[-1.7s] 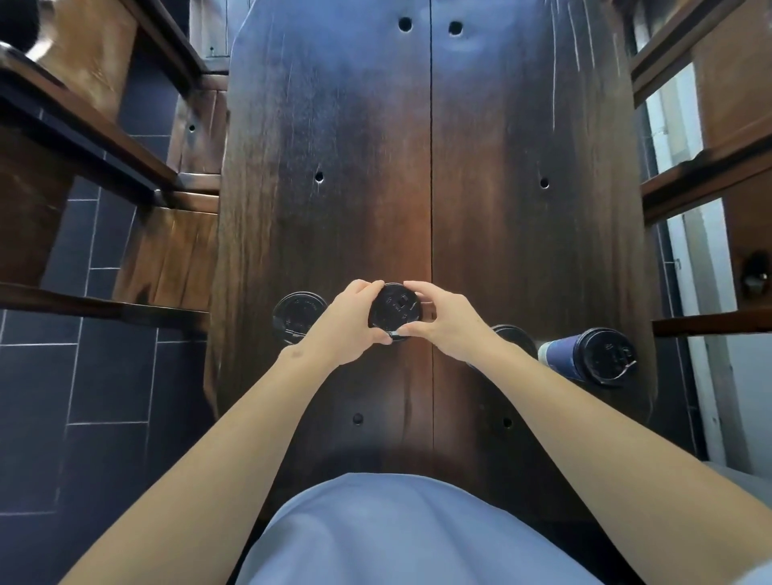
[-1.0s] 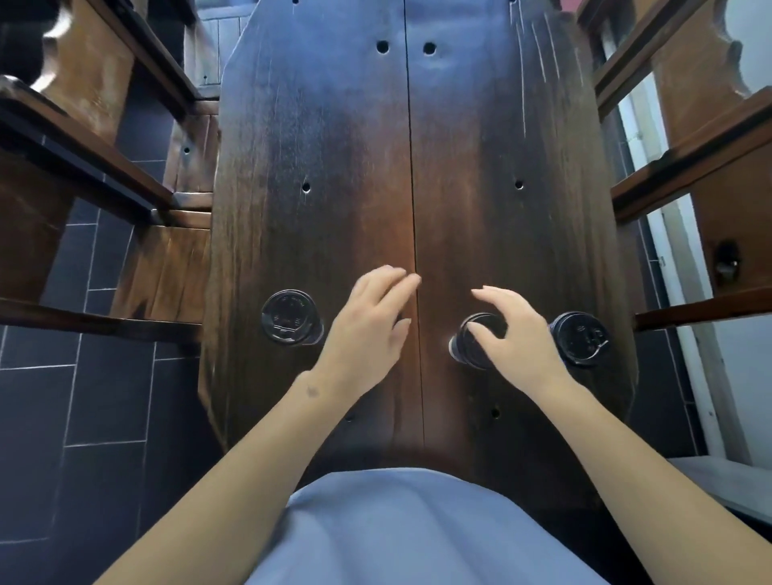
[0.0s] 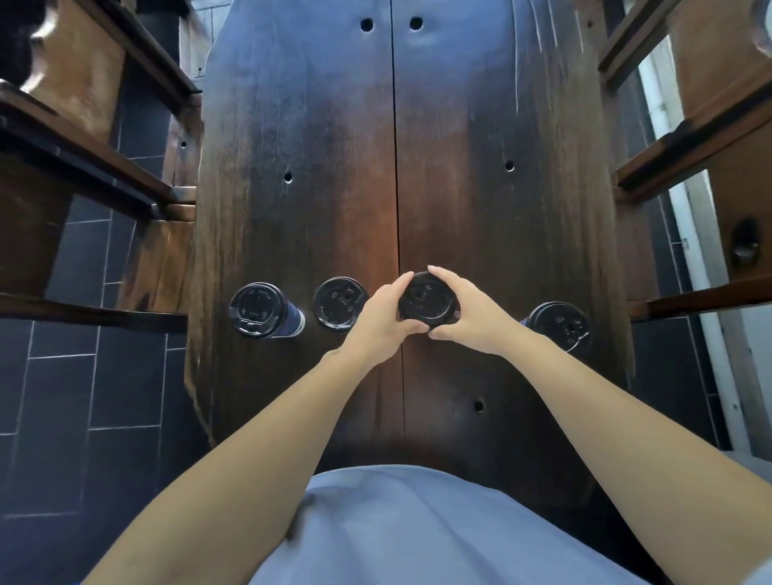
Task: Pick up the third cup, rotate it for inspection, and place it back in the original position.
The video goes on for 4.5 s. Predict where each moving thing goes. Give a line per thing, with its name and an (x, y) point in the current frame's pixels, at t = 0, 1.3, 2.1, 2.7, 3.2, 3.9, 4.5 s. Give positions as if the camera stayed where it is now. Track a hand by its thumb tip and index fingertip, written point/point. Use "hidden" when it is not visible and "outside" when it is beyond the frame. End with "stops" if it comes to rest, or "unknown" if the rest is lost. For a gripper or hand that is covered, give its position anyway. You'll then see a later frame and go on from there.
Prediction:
blue paper cup with black lid: (427, 300) (423, 303) (433, 299) (437, 343) (454, 376) (389, 336) (329, 371)
left hand: (425, 327)/(414, 277) (423, 330)/(410, 281) (427, 322)/(416, 278) (437, 285)/(420, 268) (428, 349)/(454, 279) (298, 363)/(301, 269) (235, 387)/(244, 303)
right hand: (428, 332)/(429, 271) (430, 277)/(420, 270) (442, 328)/(437, 277) (449, 287)/(438, 260) (437, 324)/(431, 271) (469, 365)/(460, 275) (432, 395)/(431, 295)

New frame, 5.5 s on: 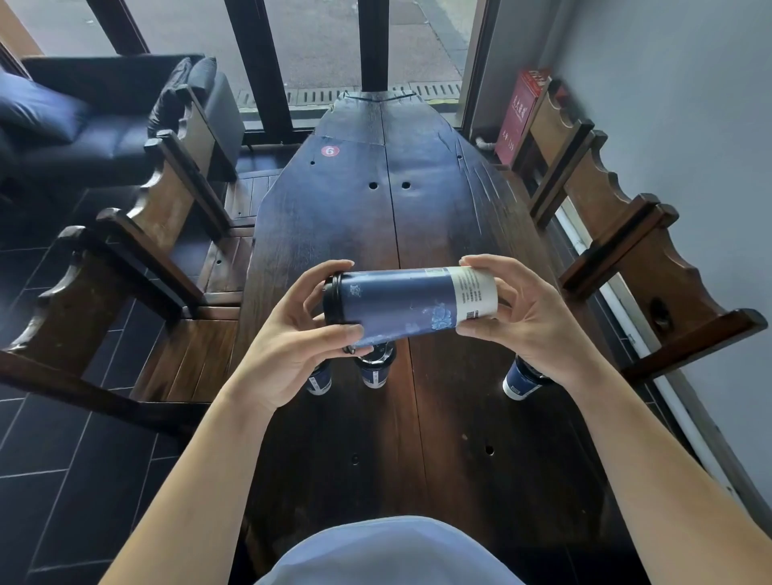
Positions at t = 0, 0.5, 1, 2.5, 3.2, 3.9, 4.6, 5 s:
blue paper cup with black lid: (409, 305) (417, 305) (420, 296) (414, 286) (418, 295) (410, 294) stops
left hand: (359, 340)/(354, 270) (367, 348)/(364, 272) (372, 355)/(356, 250) (361, 344)/(357, 247) (362, 318)/(363, 257) (363, 322)/(362, 259) (361, 333)/(361, 247) (364, 316)/(363, 251)
right hand: (466, 332)/(465, 267) (471, 332)/(469, 271) (472, 326)/(472, 263) (460, 310)/(456, 259) (463, 323)/(454, 263) (457, 322)/(450, 261) (463, 312)/(449, 265) (464, 309)/(450, 264)

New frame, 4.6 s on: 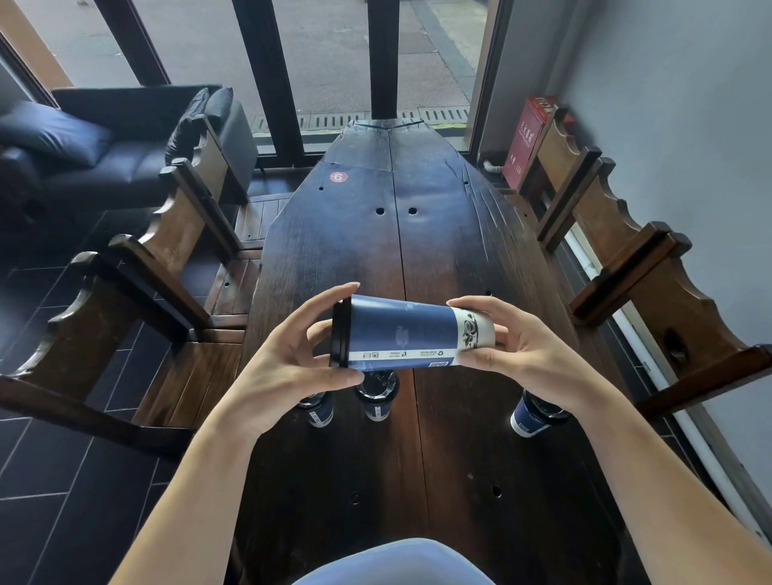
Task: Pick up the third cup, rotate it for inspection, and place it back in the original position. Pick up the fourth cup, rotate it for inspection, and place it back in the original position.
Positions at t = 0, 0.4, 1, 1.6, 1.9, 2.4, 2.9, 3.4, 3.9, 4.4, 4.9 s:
blue paper cup with black lid: (410, 334) (410, 341) (405, 356) (413, 361) (408, 360) (435, 369) (451, 365) (449, 367) (445, 381) stops
left hand: (358, 381)/(360, 292) (360, 365)/(362, 295) (372, 315)/(364, 269) (407, 301)/(411, 289) (407, 310)/(402, 288) (442, 350)/(430, 306) (446, 380)/(439, 333) (455, 389)/(445, 352) (446, 400)/(433, 362) (465, 412)/(460, 379) (533, 421)/(523, 388)
right hand: (464, 359)/(450, 308) (465, 357)/(451, 307) (437, 404)/(419, 368) (410, 425)/(402, 358) (445, 340)/(437, 315) (460, 341)/(449, 303) (463, 371)/(457, 328) (466, 384)/(455, 350) (462, 397)/(453, 364) (490, 435)/(497, 402) (578, 429)/(583, 398)

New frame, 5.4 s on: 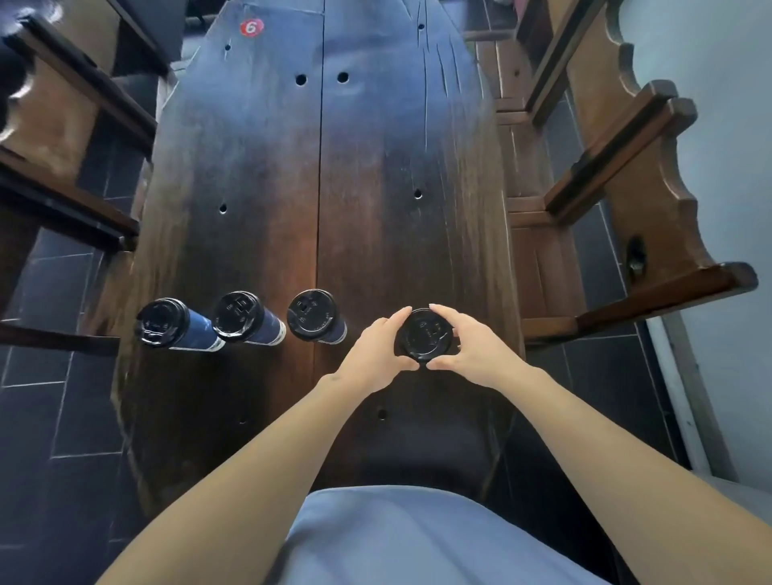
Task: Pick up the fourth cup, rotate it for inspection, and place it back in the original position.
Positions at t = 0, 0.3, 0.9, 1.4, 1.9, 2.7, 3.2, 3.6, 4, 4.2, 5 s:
blue paper cup with black lid: (425, 335) (412, 314) (392, 310) (386, 312) (386, 314) (395, 305) (401, 324) (406, 363) (428, 403) (406, 342) (348, 315)
left hand: (416, 364)/(407, 306) (404, 338)/(394, 294) (391, 329)/(373, 289) (390, 328)/(374, 289) (390, 330)/(373, 289) (389, 328)/(377, 287) (400, 310)/(384, 278) (383, 318)/(398, 255) (356, 398)/(400, 304) (321, 376)/(337, 275) (242, 370)/(260, 284)
right hand: (428, 363)/(432, 305) (417, 341)/(417, 286) (388, 262)/(389, 280) (384, 264)/(390, 289) (384, 267)/(389, 291) (404, 328)/(401, 281) (404, 300)/(407, 270) (389, 288)/(385, 285) (366, 328)/(375, 313) (418, 338)/(403, 295) (431, 371)/(419, 273)

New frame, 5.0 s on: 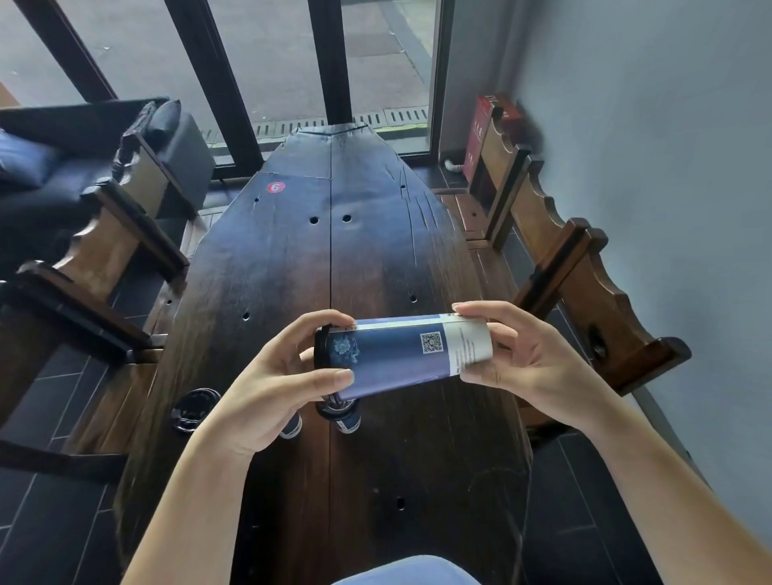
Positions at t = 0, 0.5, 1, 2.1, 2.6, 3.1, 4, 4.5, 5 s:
blue paper cup with black lid: (404, 353) (404, 339) (405, 340) (407, 339) (404, 338) (402, 342) (405, 341) (406, 341) (407, 378)
left hand: (348, 381)/(351, 329) (349, 375)/(352, 312) (349, 373)/(350, 308) (352, 382)/(348, 301) (344, 385)/(343, 305) (340, 385)/(340, 311) (352, 385)/(344, 303) (352, 383)/(343, 301) (361, 357)/(367, 297)
right hand: (471, 373)/(455, 314) (470, 362)/(462, 296) (467, 367)/(457, 297) (466, 367)/(457, 303) (464, 368)/(454, 304) (467, 374)/(453, 306) (464, 377)/(456, 309) (468, 372)/(458, 314) (449, 430)/(432, 396)

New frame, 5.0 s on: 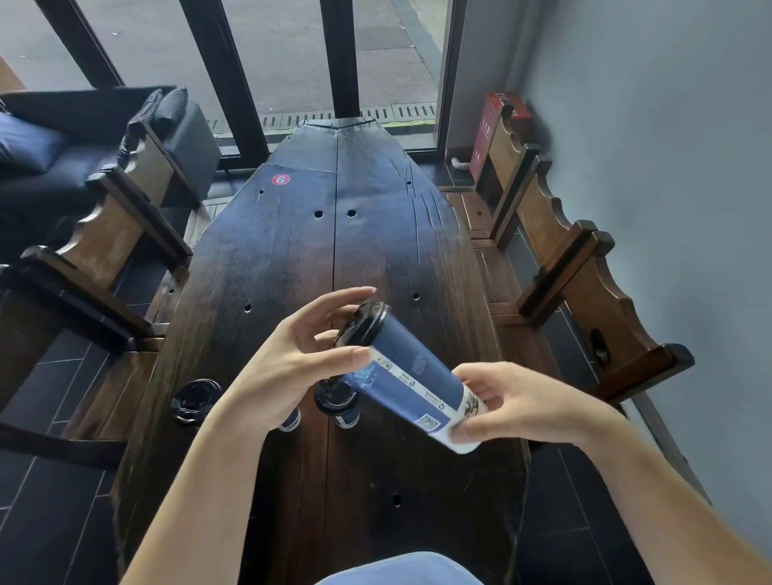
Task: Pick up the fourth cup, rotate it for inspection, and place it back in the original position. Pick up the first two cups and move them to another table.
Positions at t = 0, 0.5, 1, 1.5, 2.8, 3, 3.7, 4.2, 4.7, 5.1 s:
blue paper cup with black lid: (410, 378) (414, 370) (419, 361) (405, 381) (414, 386) stops
left hand: (364, 356)/(372, 294) (411, 317)/(407, 293) (415, 335)/(405, 294) (415, 362)/(402, 321) (413, 403)/(402, 365) (408, 405)/(399, 368) (386, 433)/(368, 394) (236, 496)/(216, 455) (170, 452)/(164, 414) (189, 418)/(192, 389)
right hand: (450, 431)/(433, 396) (401, 443)/(396, 390) (437, 317)/(426, 294) (425, 355)/(421, 324) (425, 396)/(424, 366) (421, 399)/(420, 368) (436, 415)/(441, 381) (332, 487)/(330, 447) (259, 454)/(279, 407) (273, 425)/(270, 384)

